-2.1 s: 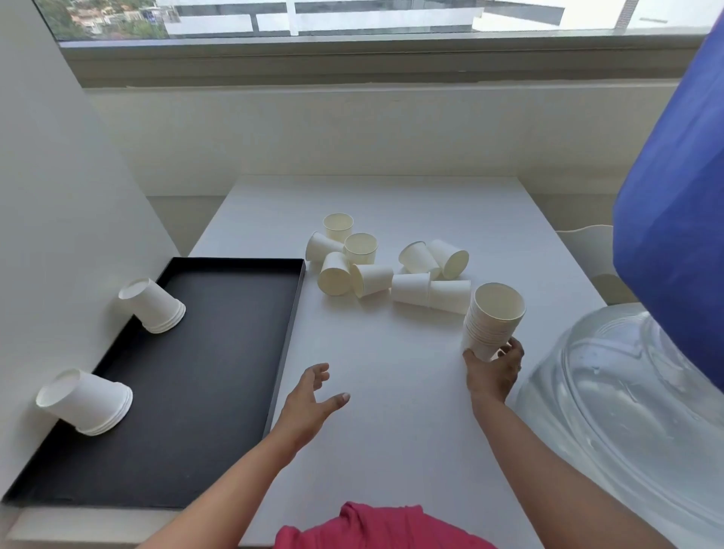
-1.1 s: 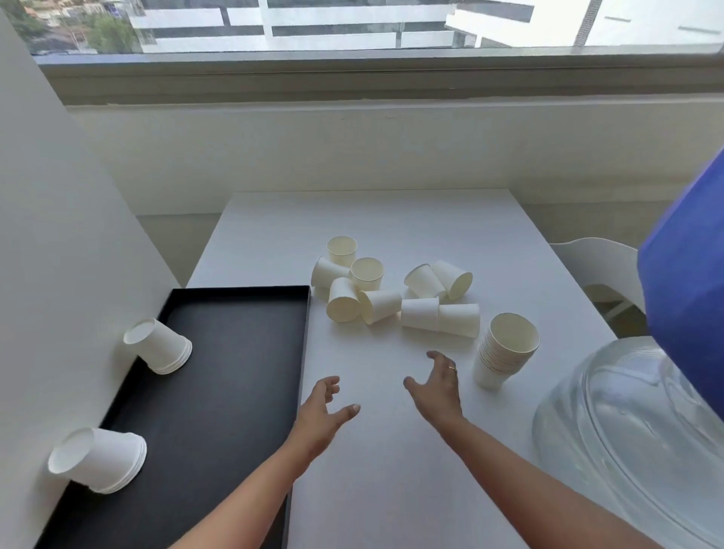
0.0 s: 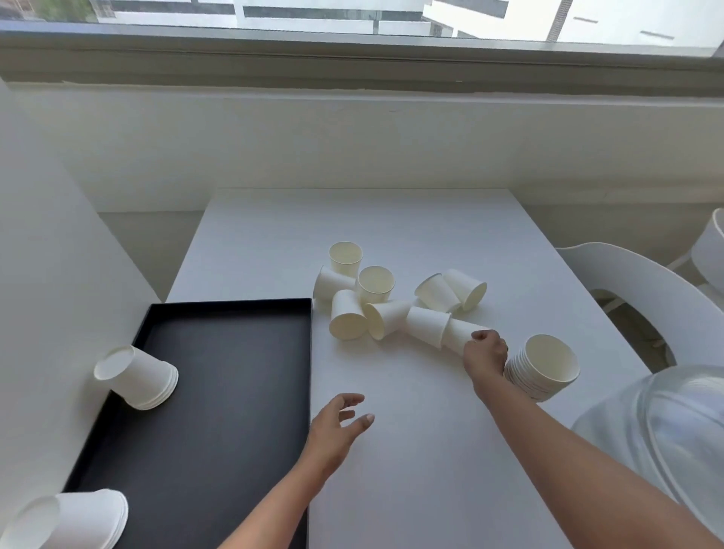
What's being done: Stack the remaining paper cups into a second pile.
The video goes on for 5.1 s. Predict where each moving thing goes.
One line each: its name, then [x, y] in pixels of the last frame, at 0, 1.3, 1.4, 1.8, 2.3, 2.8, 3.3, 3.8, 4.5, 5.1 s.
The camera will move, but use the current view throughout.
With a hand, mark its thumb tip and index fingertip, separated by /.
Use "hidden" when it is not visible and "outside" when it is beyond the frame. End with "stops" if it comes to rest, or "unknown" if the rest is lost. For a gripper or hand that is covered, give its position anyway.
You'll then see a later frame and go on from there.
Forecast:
white paper cup: [462, 336] [368, 416] [366, 416] [362, 412] [363, 409] [367, 408] [362, 413] [361, 411] [345, 408] [333, 391]
white paper cup: [427, 326] [427, 326] [446, 334] [449, 330] [455, 329] [380, 355] [365, 381] [359, 386] [336, 383] [314, 375]
white paper cup: [386, 319] [386, 319] [386, 319] [386, 319] [386, 319] [386, 319] [386, 319] [394, 343] [392, 340] [379, 404]
left hand: [370, 411]/[366, 395] [380, 430]/[355, 398] [377, 431]/[352, 398] [374, 430]/[349, 396] [374, 429]/[349, 393] [380, 428]/[354, 391] [381, 429]/[356, 391] [377, 428]/[341, 385] [361, 418]/[325, 379] [348, 403]/[310, 380]
right hand: [480, 347]/[476, 337] [417, 357]/[420, 353] [440, 354]/[449, 352] [447, 330]/[459, 338] [472, 334]/[466, 334] [395, 360]/[387, 357] [373, 398]/[359, 389] [400, 362]/[384, 327] [408, 363]/[391, 315] [376, 426]/[374, 376]

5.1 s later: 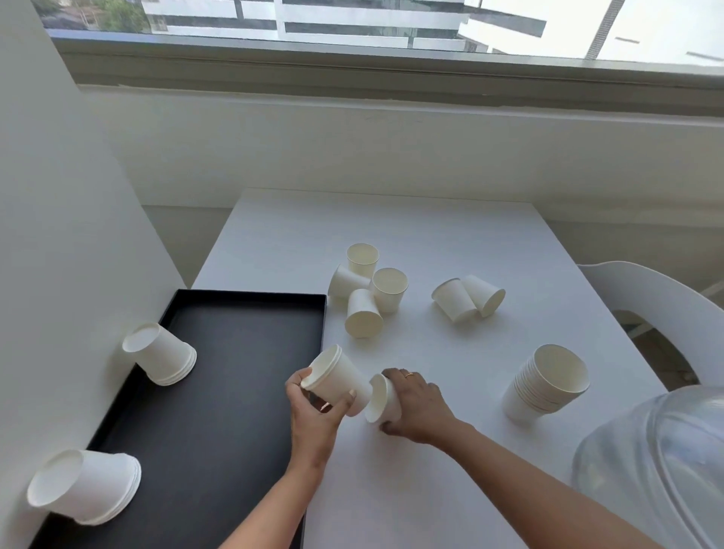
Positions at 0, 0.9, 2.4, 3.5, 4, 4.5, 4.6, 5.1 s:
white paper cup: [340, 381] [356, 396] [294, 382] [295, 384] [317, 385] [333, 370] [326, 360] [302, 334]
white paper cup: [385, 401] [374, 401] [312, 369] [319, 376] [340, 381] hidden hidden hidden
white paper cup: [363, 314] [363, 314] [362, 314] [369, 378] [369, 381] [356, 371] [353, 359] [330, 327]
left hand: [354, 395]/[319, 369] [373, 401]/[352, 368] [314, 381]/[285, 370] [314, 383]/[286, 373] [344, 386]/[314, 365] [352, 377]/[327, 352] [350, 363]/[323, 343] [322, 332]/[297, 323]
right hand: [380, 422]/[382, 374] [359, 424]/[361, 367] [385, 343]/[372, 315] [381, 393]/[370, 346] [376, 394]/[371, 359] [360, 386]/[351, 344] [356, 375]/[348, 326] [382, 314]/[419, 285]

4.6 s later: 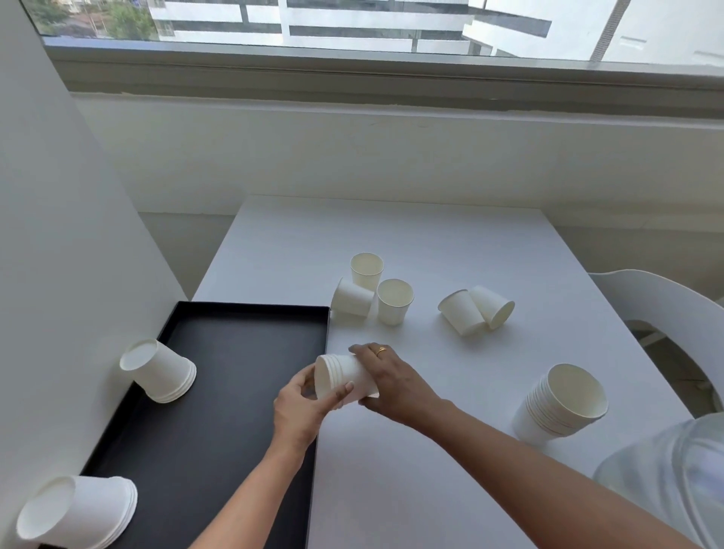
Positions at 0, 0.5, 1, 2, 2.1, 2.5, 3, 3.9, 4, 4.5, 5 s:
white paper cup: [328, 379] [303, 352] [306, 340] [323, 335] [324, 334] [312, 332] [295, 337] [296, 341] [299, 341] [310, 340] [310, 334]
white paper cup: [355, 378] [331, 340] [334, 328] hidden hidden hidden hidden hidden hidden hidden hidden
white paper cup: [394, 301] [394, 301] [394, 299] [350, 330] [346, 329] [336, 324] [325, 322] [326, 327] [329, 328] hidden hidden
white paper cup: [352, 298] [352, 298] [352, 298] [352, 298] [352, 298] [352, 298] [341, 306] [360, 337] [358, 337] [340, 339] [334, 334]
left hand: [352, 384]/[325, 361] [324, 350]/[298, 340] [325, 343]/[302, 327] [344, 341]/[321, 317] [345, 341]/[322, 318] [338, 335]/[310, 320] [320, 342]/[290, 327] [320, 346]/[291, 330] [324, 347]/[294, 330] [334, 346]/[307, 325] [337, 341]/[308, 319]
right hand: [358, 395]/[350, 343] [386, 329]/[424, 298] [376, 311]/[409, 290] [348, 352]/[345, 311] [343, 352]/[341, 311] [344, 346]/[334, 304] [348, 313]/[329, 279] [363, 348]/[351, 310] [355, 348]/[345, 308] [343, 346]/[329, 308] [332, 350]/[321, 310]

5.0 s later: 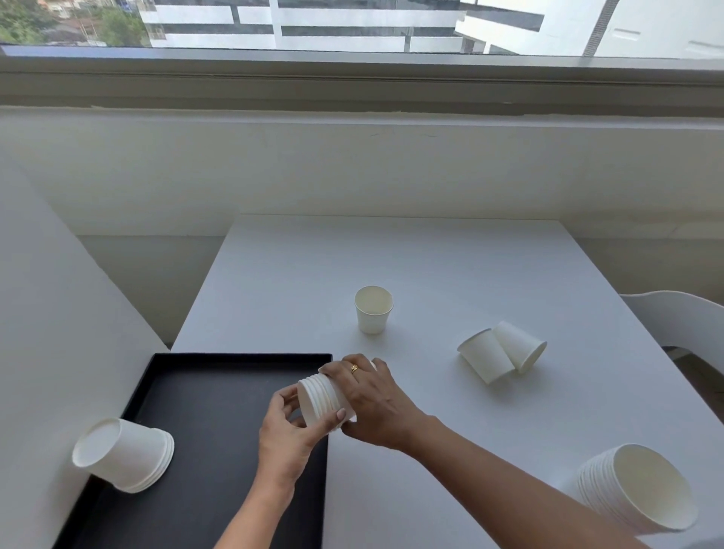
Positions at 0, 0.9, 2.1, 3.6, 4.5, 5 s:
white paper cup: [311, 402] [290, 402] [300, 407] [275, 412] [279, 413] [304, 425]
white paper cup: [340, 398] [329, 384] [342, 393] [317, 392] [321, 393] [352, 414]
white paper cup: [372, 309] [376, 310] [394, 395] [346, 348] [372, 392] [389, 424]
left hand: [345, 414]/[309, 382] [323, 409]/[286, 387] [335, 414]/[293, 390] [310, 417]/[269, 395] [314, 418]/[274, 396] [338, 436]/[300, 407]
right hand: [338, 417]/[324, 369] [378, 346]/[376, 309] [384, 423]/[399, 358] [341, 366]/[347, 309] [362, 399]/[366, 376] [389, 448]/[387, 388]

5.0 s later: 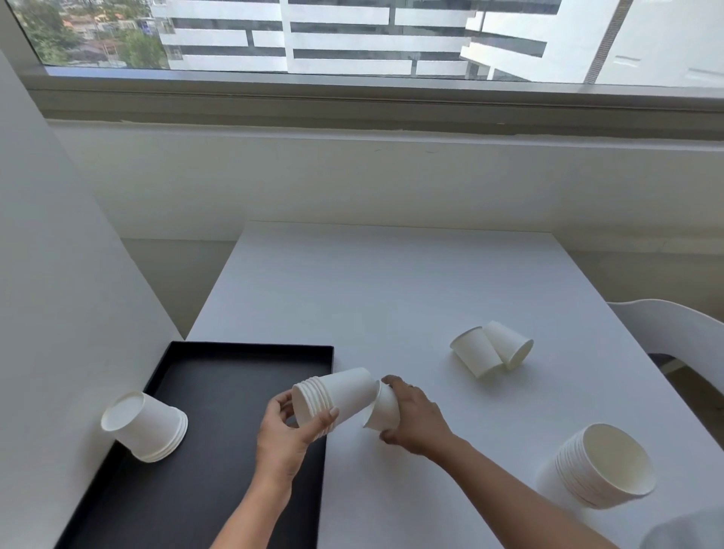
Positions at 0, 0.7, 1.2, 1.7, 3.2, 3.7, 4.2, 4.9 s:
white paper cup: [307, 403] [345, 416] [342, 407] [339, 407] [330, 416] [319, 453] [317, 495] [321, 541]
white paper cup: [384, 409] [379, 415] [386, 402] [384, 402] [380, 408] [371, 444] [374, 486] [385, 538]
white paper cup: [509, 344] [509, 344] [509, 344] hidden [459, 358] [441, 407] [446, 483] [428, 542]
white paper cup: [476, 352] [476, 352] [476, 352] [472, 349] [426, 370] [413, 426] [395, 474] [395, 474]
left hand: [337, 413]/[303, 389] [381, 431]/[345, 395] [383, 419]/[342, 389] [376, 417]/[337, 387] [371, 431]/[331, 392] [363, 476]/[320, 426] [367, 527]/[320, 464] outside/[327, 502]
right hand: [383, 431]/[383, 377] [386, 427]/[369, 379] [394, 417]/[383, 365] [471, 352]/[492, 317] [428, 397]/[443, 363] [430, 449]/[423, 403] [477, 506]/[453, 429] outside/[434, 495]

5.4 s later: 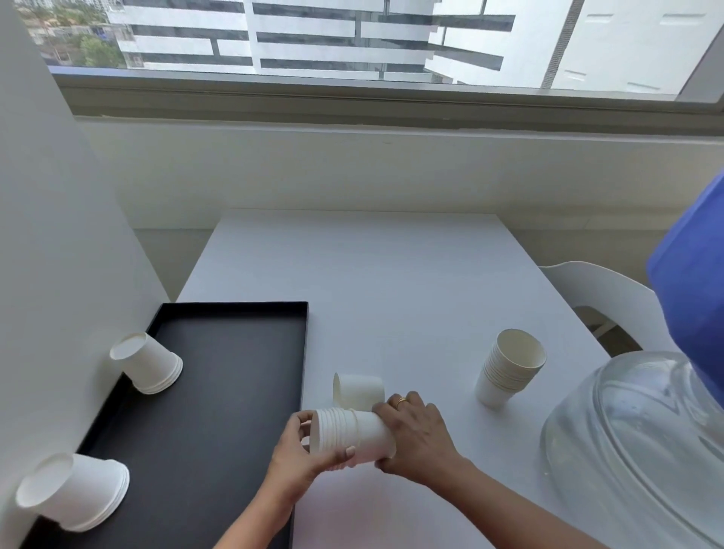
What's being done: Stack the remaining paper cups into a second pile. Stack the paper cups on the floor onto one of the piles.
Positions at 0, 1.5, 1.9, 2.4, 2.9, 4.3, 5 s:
white paper cup: [319, 434] [284, 416] [287, 415] [296, 416] [306, 419] [399, 363] [396, 364]
white paper cup: [373, 436] [338, 409] [339, 412] [345, 413] hidden hidden hidden
white paper cup: [359, 392] [377, 399] [380, 409] [376, 415] [358, 424] [396, 385] [392, 390]
left hand: [357, 459]/[323, 414] [327, 429]/[288, 395] [329, 428]/[290, 395] [338, 429]/[298, 393] [347, 436]/[306, 399] [329, 417]/[306, 393] [375, 448]/[365, 425]
right hand: [378, 451]/[376, 409] [403, 410]/[390, 383] [403, 421]/[385, 387] [389, 428]/[377, 389] [360, 439]/[353, 397] [381, 399]/[395, 374] [424, 466]/[434, 428]

